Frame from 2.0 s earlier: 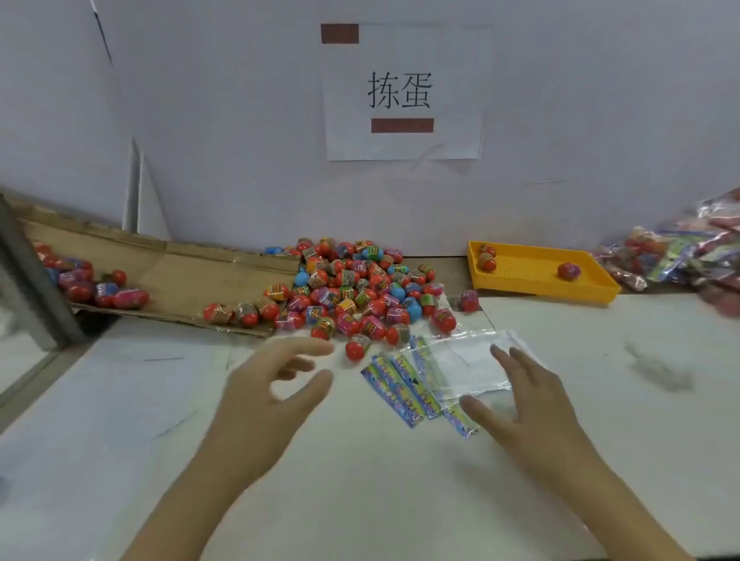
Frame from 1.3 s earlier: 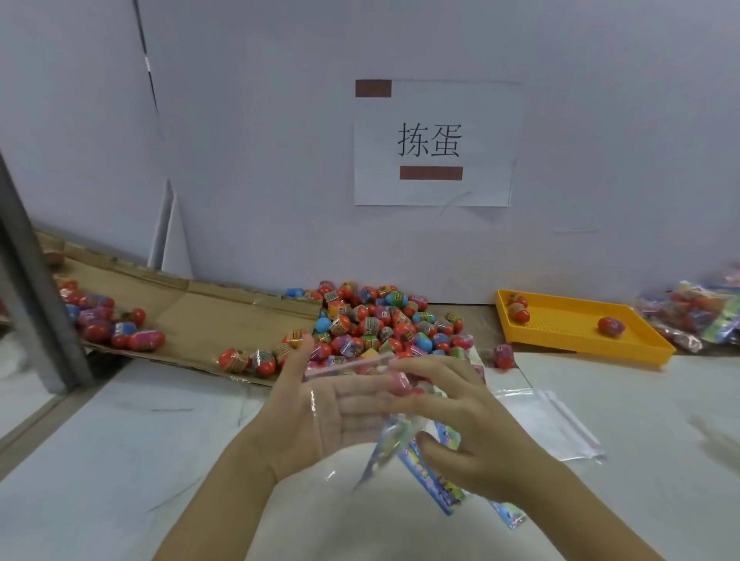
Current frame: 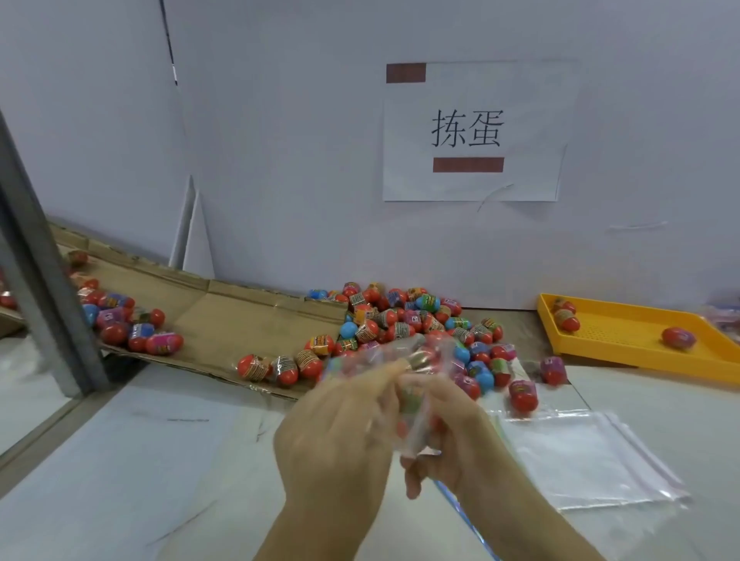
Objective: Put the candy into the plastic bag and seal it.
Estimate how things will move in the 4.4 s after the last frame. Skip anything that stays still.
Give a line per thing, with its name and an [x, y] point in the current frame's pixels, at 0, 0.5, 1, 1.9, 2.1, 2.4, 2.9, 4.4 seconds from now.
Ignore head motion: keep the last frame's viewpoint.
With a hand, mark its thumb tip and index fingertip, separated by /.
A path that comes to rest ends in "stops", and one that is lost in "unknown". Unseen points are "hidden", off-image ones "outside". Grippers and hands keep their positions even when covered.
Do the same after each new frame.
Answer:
clear plastic bag with colorful header: [393, 399] [422, 469] [400, 485] [391, 472] [407, 462] [399, 434] [364, 383] [378, 387]
red egg candy with green wrapper: [414, 405] [463, 438] [487, 387] [417, 453] [413, 429] [417, 428] [391, 394] [365, 397]
red egg candy with brown-green wrapper: hidden hidden hidden hidden hidden hidden [421, 439] [404, 416]
right hand: outside/[268, 560] [453, 461]/[440, 449] [430, 412]/[443, 385] [431, 417]/[405, 415] [453, 395]/[434, 330] [420, 391]/[418, 383] [401, 444]/[403, 412] [454, 389]/[444, 370]

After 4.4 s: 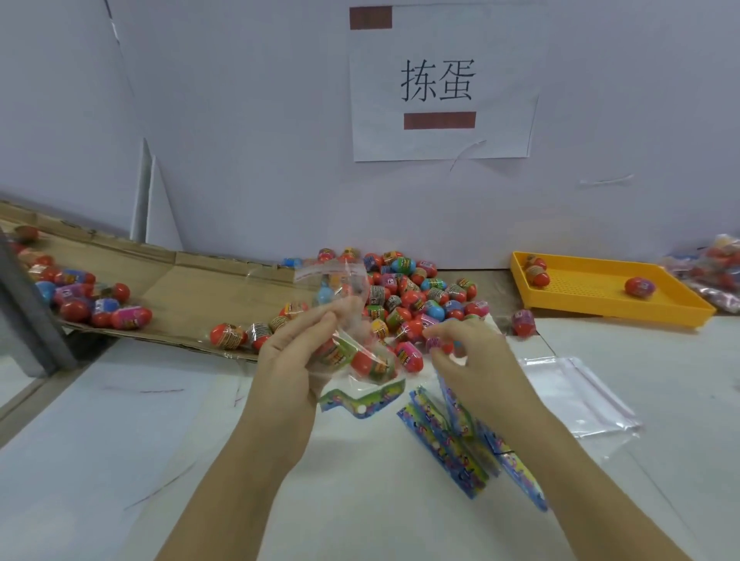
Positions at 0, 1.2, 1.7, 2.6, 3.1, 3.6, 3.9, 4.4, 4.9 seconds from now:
clear plastic bag with colorful header: [347, 341] [390, 355] [367, 349] [353, 347] [373, 347] [387, 366] [383, 362] [403, 356] [389, 369]
red egg candy with green wrapper: [333, 350] [375, 376] [355, 379] [343, 383] [353, 395] [364, 408] [365, 399] [380, 391] [369, 401]
red egg candy with brown-green wrapper: [372, 365] [400, 400] [380, 387] [373, 380] [374, 391] [388, 414] [402, 400] [419, 401] [417, 404]
red egg candy with purple wrapper: [441, 344] [406, 318] [344, 330] [349, 353] [354, 363] [382, 386] [385, 369] [393, 365] [374, 361]
red egg candy with pink-purple wrapper: hidden hidden hidden [439, 329] [433, 289] [408, 366] [404, 336] [427, 367] [415, 365]
left hand: [335, 327]/[354, 308] [417, 365]/[421, 325] [377, 345]/[384, 311] [356, 327]/[363, 303] [396, 351]/[391, 316] [392, 349]/[412, 327] [379, 335]/[398, 303] [387, 347]/[400, 327] [341, 319]/[360, 303]
right hand: [427, 344]/[417, 327] [419, 312]/[411, 290] [442, 295]/[434, 261] [437, 323]/[427, 312] [455, 286]/[453, 261] [406, 327]/[388, 338] [379, 343]/[388, 300] [409, 327]/[412, 294] [402, 334]/[395, 300]

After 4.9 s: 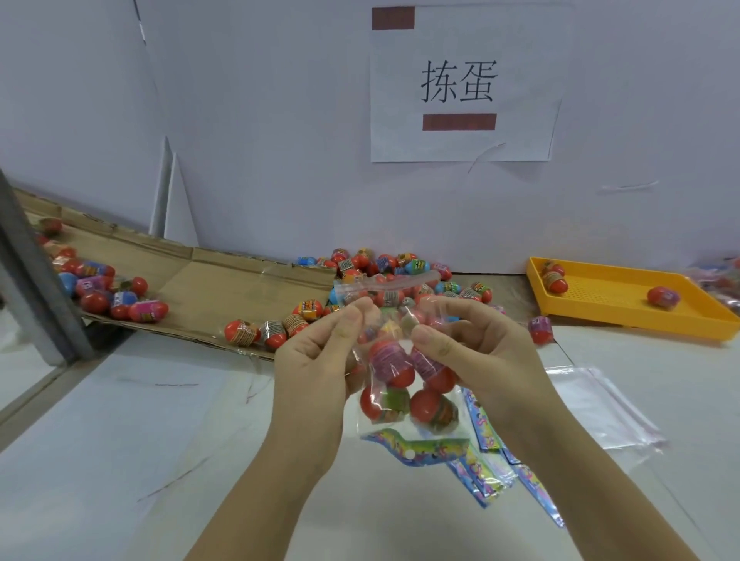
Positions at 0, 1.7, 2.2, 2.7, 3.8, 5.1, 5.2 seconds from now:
clear plastic bag with colorful header: [405, 372] hidden [381, 364] [403, 368] [387, 367] [402, 342] [398, 337]
red egg candy with green wrapper: [384, 404] hidden [363, 402] [377, 403] [362, 389] [371, 364] [369, 357]
red egg candy with brown-green wrapper: [434, 409] hidden [406, 403] [424, 409] [407, 402] [418, 364] [412, 357]
red egg candy with purple wrapper: [391, 363] hidden [370, 368] [385, 370] [367, 352] [379, 325] [373, 320]
red egg candy with pink-purple wrapper: [432, 369] hidden [401, 360] [420, 363] [407, 361] [419, 326] [414, 323]

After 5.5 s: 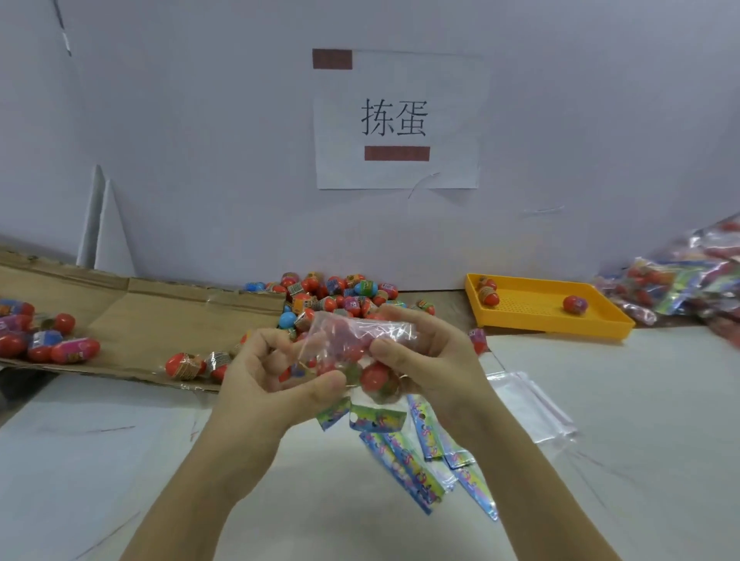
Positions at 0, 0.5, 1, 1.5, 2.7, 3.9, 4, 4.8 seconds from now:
clear plastic bag with colorful header: [515, 414] [515, 414] [515, 414] [437, 400] [321, 380] [348, 388] [352, 389] [357, 387]
red egg candy with pink wrapper: [451, 366] [451, 366] [451, 366] [451, 366] [433, 315] [469, 310] [457, 308] [355, 406]

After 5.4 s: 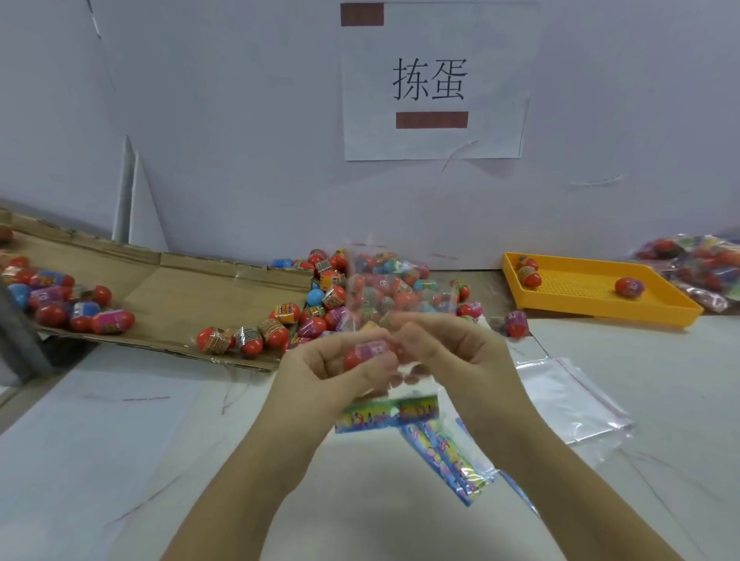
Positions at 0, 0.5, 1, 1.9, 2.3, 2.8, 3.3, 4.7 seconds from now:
clear plastic bag with colorful header: [391, 345] [355, 324] [395, 339] [410, 346] [388, 341] [364, 337] [388, 338] [377, 340]
red egg candy with pink wrapper: [368, 356] [356, 355] [364, 366] [373, 373] [356, 371] [337, 363] [354, 374] hidden
red egg candy with pink wrapper: hidden [428, 357] [464, 289] [420, 379] [406, 371] [384, 356] [394, 370] [387, 364]
blue egg candy: [449, 334] [449, 334] [449, 334] hidden hidden [437, 346] [446, 270] [346, 350]
left hand: [400, 370]/[395, 336] [358, 343]/[349, 306] [396, 376]/[374, 319] [401, 386]/[397, 326] [403, 388]/[394, 344] [383, 370]/[364, 324] [398, 390]/[379, 333] [389, 352]/[379, 327]
right hand: [400, 325]/[386, 316] [413, 358]/[417, 336] [466, 295]/[472, 263] [392, 366]/[400, 312] [427, 297]/[413, 282] [447, 341]/[453, 325] [445, 291]/[459, 257] [438, 298]/[408, 283]

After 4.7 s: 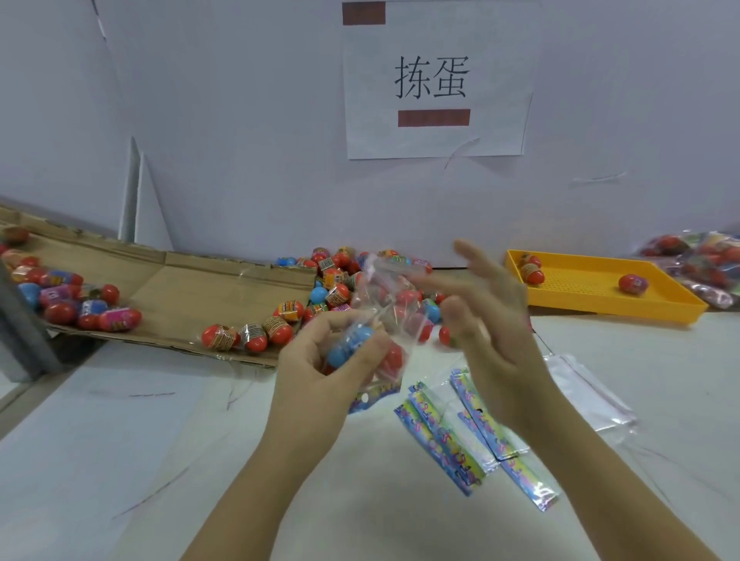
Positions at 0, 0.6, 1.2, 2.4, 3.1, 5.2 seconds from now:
clear plastic bag with colorful header: [379, 335] [364, 341] [379, 344] [397, 360] [390, 362] hidden
red egg candy with pink wrapper: hidden [353, 380] [357, 391] [374, 400] [369, 396] hidden
red egg candy with pink wrapper: [390, 359] [387, 362] [384, 378] [408, 395] [413, 391] hidden
blue egg candy: [349, 346] [346, 344] [351, 355] [379, 365] [371, 364] hidden
red egg candy with green wrapper: [447, 335] [459, 340] [468, 268] [421, 346] [395, 329] hidden
left hand: [391, 347]/[382, 322] [369, 334]/[358, 297] [385, 346]/[377, 318] [397, 357]/[403, 330] [367, 332]/[376, 308] unknown
right hand: [439, 293]/[410, 279] [451, 328]/[452, 293] [469, 271]/[477, 237] [404, 353]/[402, 340] [419, 320]/[417, 320] unknown

